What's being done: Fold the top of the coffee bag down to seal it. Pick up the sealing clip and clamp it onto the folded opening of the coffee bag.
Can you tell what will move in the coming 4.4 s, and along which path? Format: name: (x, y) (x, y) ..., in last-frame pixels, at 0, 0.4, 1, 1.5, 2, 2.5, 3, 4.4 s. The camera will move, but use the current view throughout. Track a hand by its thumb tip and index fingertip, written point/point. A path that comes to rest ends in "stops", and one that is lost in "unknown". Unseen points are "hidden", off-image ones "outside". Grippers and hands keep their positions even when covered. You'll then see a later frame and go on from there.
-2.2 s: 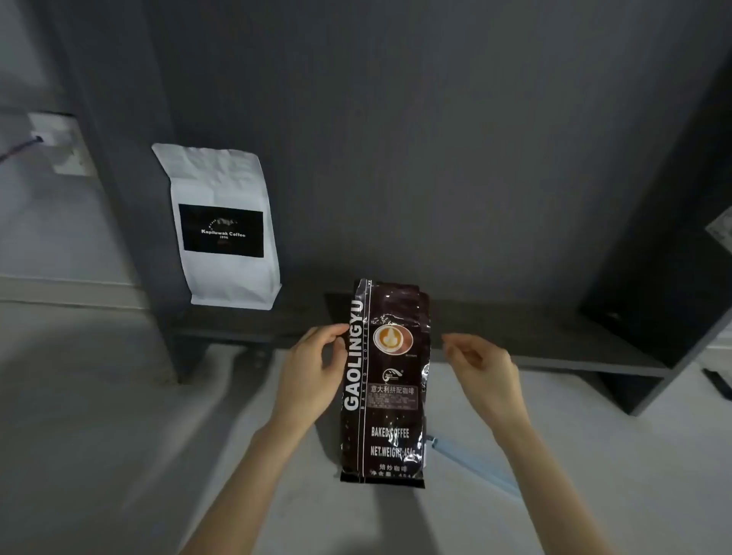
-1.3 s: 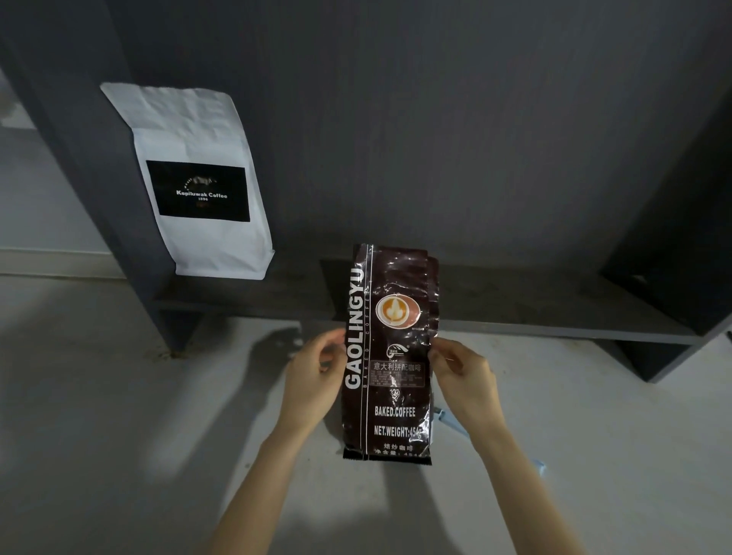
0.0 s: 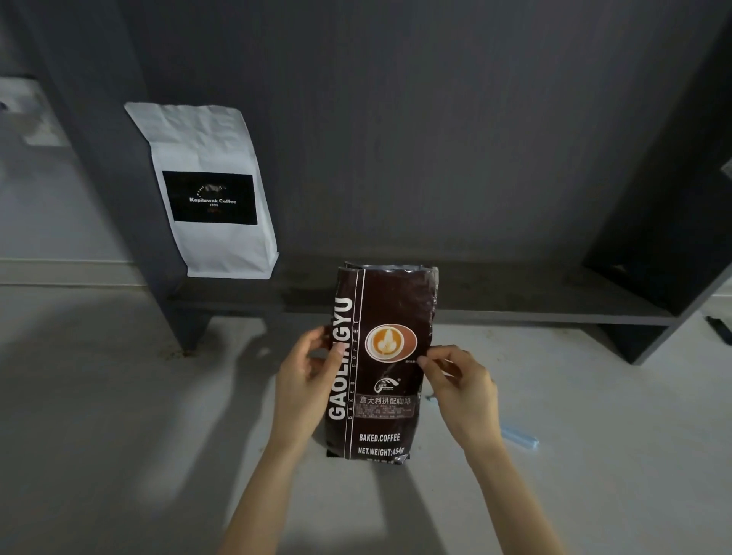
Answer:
brown coffee bag: (381, 366) (385, 370) (380, 374) (381, 385) (380, 398) stops
light blue sealing clip: (506, 434) (506, 434) (506, 434) (506, 434) (506, 434) (506, 434) (506, 434) (466, 422)
left hand: (342, 342)/(338, 323) (348, 348)/(345, 334) (343, 352)/(341, 350) (345, 348)/(347, 340) (327, 353)/(345, 340) (345, 354)/(349, 337) (353, 368)/(347, 334) (352, 361)/(347, 341)
right hand: (422, 357)/(422, 356) (430, 358)/(426, 358) (426, 361)/(423, 347) (431, 342)/(431, 336) (445, 344)/(427, 342) (428, 366)/(421, 334) (419, 372)/(421, 353) (473, 430)/(471, 414)

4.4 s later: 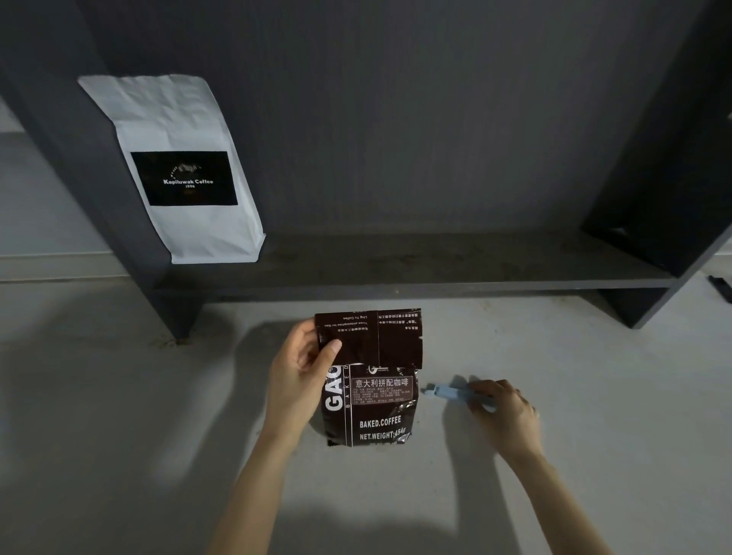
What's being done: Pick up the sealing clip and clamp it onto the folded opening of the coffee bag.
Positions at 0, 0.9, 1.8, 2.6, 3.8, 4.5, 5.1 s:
light blue sealing clip: (463, 395) (450, 309) (379, 358) (388, 358) (370, 331) (360, 328) (353, 329)
left hand: (342, 341)/(335, 320) (340, 346)/(329, 311) (335, 319)/(356, 331) (320, 313)/(348, 324) (335, 345)/(328, 299) (335, 345)/(294, 293) (326, 333)/(329, 317)
right hand: (470, 402)/(468, 386) (460, 326)/(456, 310) (390, 369)/(377, 336) (430, 377)/(414, 366) (420, 322)/(409, 306) (411, 321)/(404, 309) (394, 306)/(389, 274)

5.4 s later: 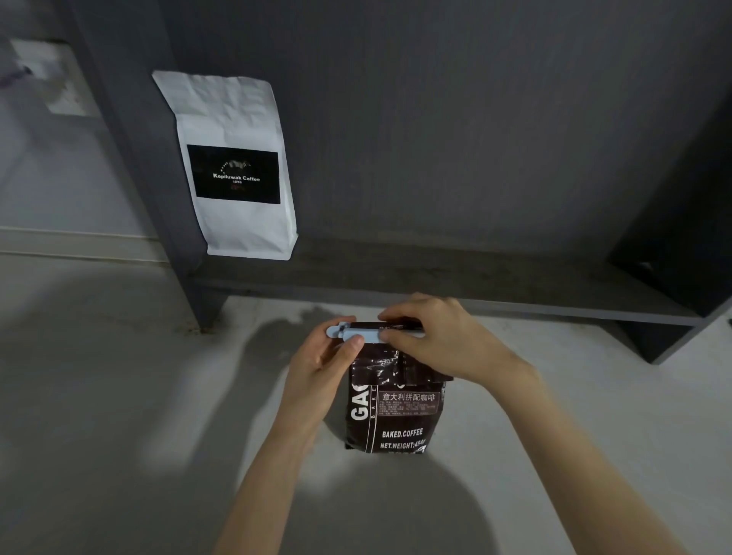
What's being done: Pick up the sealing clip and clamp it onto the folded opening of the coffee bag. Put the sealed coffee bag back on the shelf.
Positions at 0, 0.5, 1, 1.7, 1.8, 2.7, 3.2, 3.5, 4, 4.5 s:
brown coffee bag: (396, 388) (395, 391) (397, 391) (397, 393) (398, 393) (399, 392) (398, 385) (394, 381) (386, 356) (355, 239)
light blue sealing clip: (389, 333) (391, 336) (396, 337) (398, 340) (398, 340) (400, 339) (398, 327) (393, 321) (384, 295) (351, 176)
left hand: (361, 337)/(360, 317) (360, 338)/(360, 324) (365, 338)/(362, 328) (361, 341)/(365, 331) (360, 340)/(363, 331) (362, 339)/(366, 328) (370, 378)/(365, 338) (373, 403)/(359, 359) (363, 382)/(364, 364) (325, 261)/(327, 241)
right hand: (376, 329)/(374, 308) (369, 334)/(369, 320) (374, 333)/(372, 319) (374, 337)/(371, 321) (374, 338)/(371, 322) (374, 335)/(373, 307) (442, 378)/(452, 339) (422, 410)/(422, 371) (419, 384)/(420, 345) (383, 264)/(388, 234)

